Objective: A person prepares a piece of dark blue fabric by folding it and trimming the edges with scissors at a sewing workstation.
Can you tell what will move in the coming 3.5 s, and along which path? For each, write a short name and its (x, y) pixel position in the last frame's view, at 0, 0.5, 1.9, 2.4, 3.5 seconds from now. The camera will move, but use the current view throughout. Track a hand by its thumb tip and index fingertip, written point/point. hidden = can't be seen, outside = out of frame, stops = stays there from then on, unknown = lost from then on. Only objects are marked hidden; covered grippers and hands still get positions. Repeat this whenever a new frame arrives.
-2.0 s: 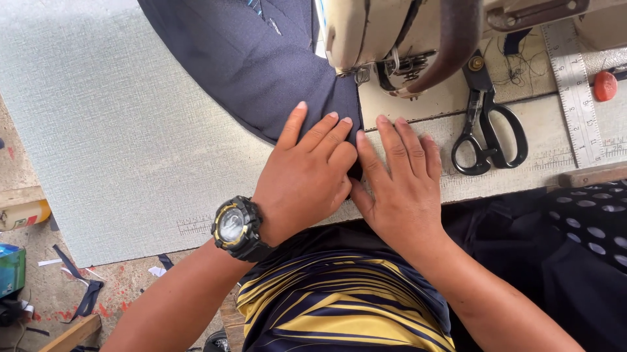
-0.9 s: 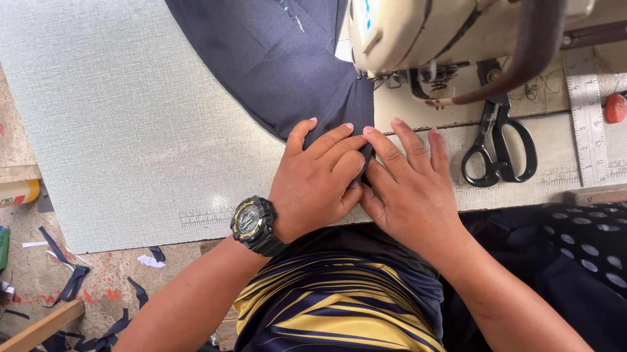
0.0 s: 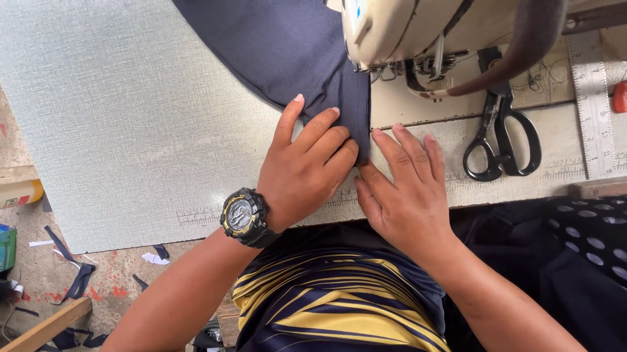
dark blue fabric garment: (289, 54) (290, 55) (287, 31) stops
left hand: (347, 148)/(351, 149) (344, 145)/(351, 135) (350, 112)/(348, 113) (342, 107)/(341, 126) (346, 137)/(348, 124)
right hand: (358, 175)/(362, 167) (356, 177)/(359, 161) (357, 134)/(364, 130) (359, 142)/(364, 128) (367, 140)/(359, 119)

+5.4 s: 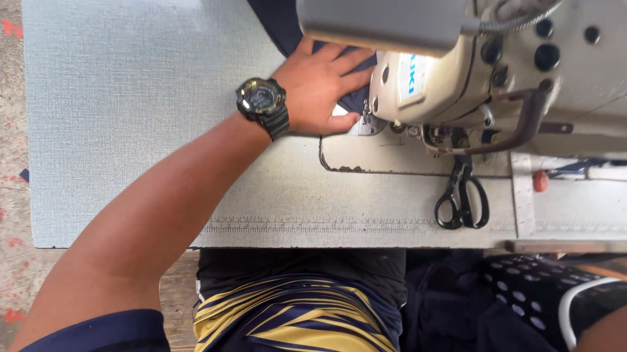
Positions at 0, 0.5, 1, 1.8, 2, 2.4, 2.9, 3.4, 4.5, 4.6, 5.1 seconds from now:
dark blue fabric garment: (289, 24) outside (96, 98) (81, 105) (83, 107) (107, 114) (136, 138) (151, 116) (150, 133) (149, 136) (155, 147)
black tailor's scissors: (461, 186) (461, 186) (461, 186) (338, 270) (313, 258) (350, 252) (363, 285) (360, 289) (364, 269) (361, 270) (421, 250)
left hand: (357, 119)/(379, 68) (329, 97)/(319, 46) (284, 216)/(258, 162) (259, 182)/(242, 161) (257, 181)/(241, 164) (279, 230)/(289, 211) (282, 214)/(279, 176) (288, 165)/(272, 178) (286, 209)/(275, 215) (293, 219)/(281, 225) (329, 289)/(317, 269)

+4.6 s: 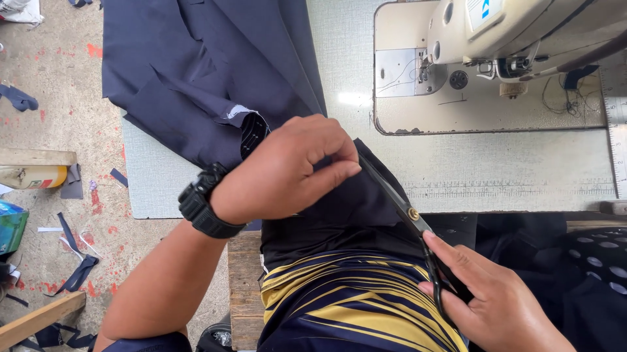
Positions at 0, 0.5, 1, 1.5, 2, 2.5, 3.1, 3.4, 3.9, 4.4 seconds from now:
dark blue fabric garment: (225, 88) (229, 102) (233, 117) (213, 130) (208, 126) (199, 127) (256, 121) (257, 118) (275, 124) (295, 130)
black tailor's scissors: (423, 230) (491, 209) (543, 146) stops
left hand: (357, 164)/(346, 172) (396, 234)/(383, 216) (290, 217)/(297, 216) (224, 254)/(207, 245) (134, 213)/(120, 242) (158, 206)/(161, 226) (292, 194)/(273, 228) (322, 237)/(324, 232) (154, 190)/(185, 146) (362, 301)/(348, 259)
right hand: (428, 290)/(427, 228) (478, 266)/(501, 211) (445, 192)/(439, 172) (283, 199)/(267, 182) (300, 159)/(292, 160) (287, 76)/(264, 27) (332, 251)/(336, 260) (346, 165)/(399, 96) (439, 137)/(435, 169) (322, 241)/(330, 193)

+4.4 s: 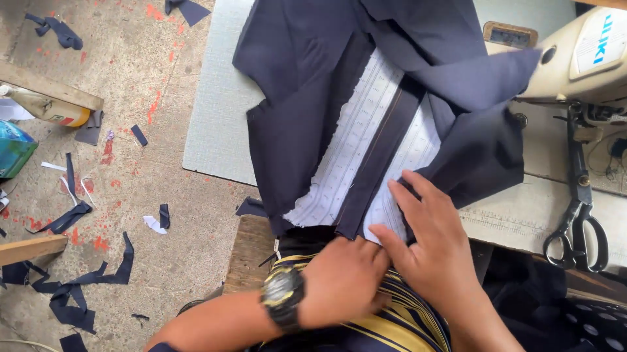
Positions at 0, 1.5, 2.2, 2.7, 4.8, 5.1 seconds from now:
dark blue fabric garment: (372, 122) (308, 78) (336, 91) (341, 95) outside (401, 212)
left hand: (390, 297)/(383, 256) (328, 108)/(338, 114) (343, 128)/(349, 124) (355, 140)/(354, 124) (444, 248)/(332, 302) (379, 187)/(364, 213)
right hand: (376, 227)/(394, 186) (448, 117)/(458, 98) (418, 141)/(408, 134) (467, 167)/(474, 152) unknown

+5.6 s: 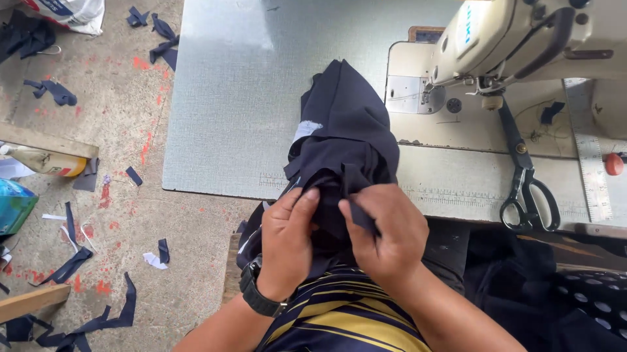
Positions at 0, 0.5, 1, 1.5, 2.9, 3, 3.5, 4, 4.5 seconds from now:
dark blue fabric garment: (333, 166) (348, 168) (297, 182) (295, 258) (356, 228) (352, 231) (367, 234) (349, 253) (355, 252)
left hand: (316, 193)/(309, 223) (358, 214)/(354, 150) (292, 129)/(268, 141) (300, 179)/(283, 158) (371, 201)/(366, 201) (363, 192)/(353, 195) (373, 201)/(377, 193) (358, 211)/(360, 202) (366, 206)/(360, 194)
right hand: (342, 205)/(351, 199) (378, 201)/(371, 197) (287, 259)/(266, 240) (383, 298)/(372, 293) (350, 81)/(337, 75) (375, 119)/(340, 126) (416, 231)/(426, 240) (382, 225)/(385, 235) (394, 224)/(397, 241)

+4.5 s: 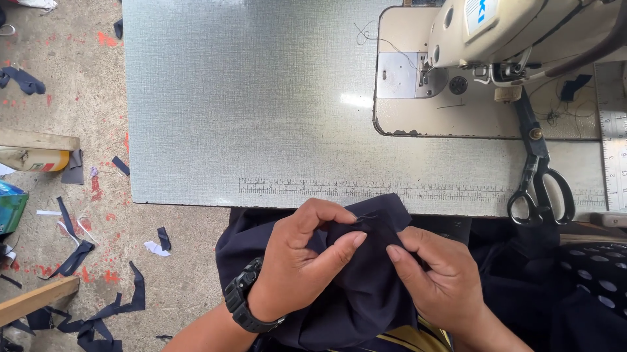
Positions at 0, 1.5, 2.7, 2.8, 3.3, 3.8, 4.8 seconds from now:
dark blue fabric garment: (348, 288) (351, 284) (376, 223) (380, 222) (362, 201) (363, 191) (368, 191)
left hand: (359, 237)/(352, 221) (373, 225)/(369, 222) (421, 128)/(430, 111) (414, 146)/(422, 123) (417, 122)/(425, 97) (415, 115)/(428, 87) (411, 117)/(427, 91)
right hand: (393, 249)/(396, 265) (393, 282)/(396, 292) (427, 143)/(422, 126) (426, 146)/(421, 126) (431, 126)/(426, 107) (431, 121)/(427, 104) outside

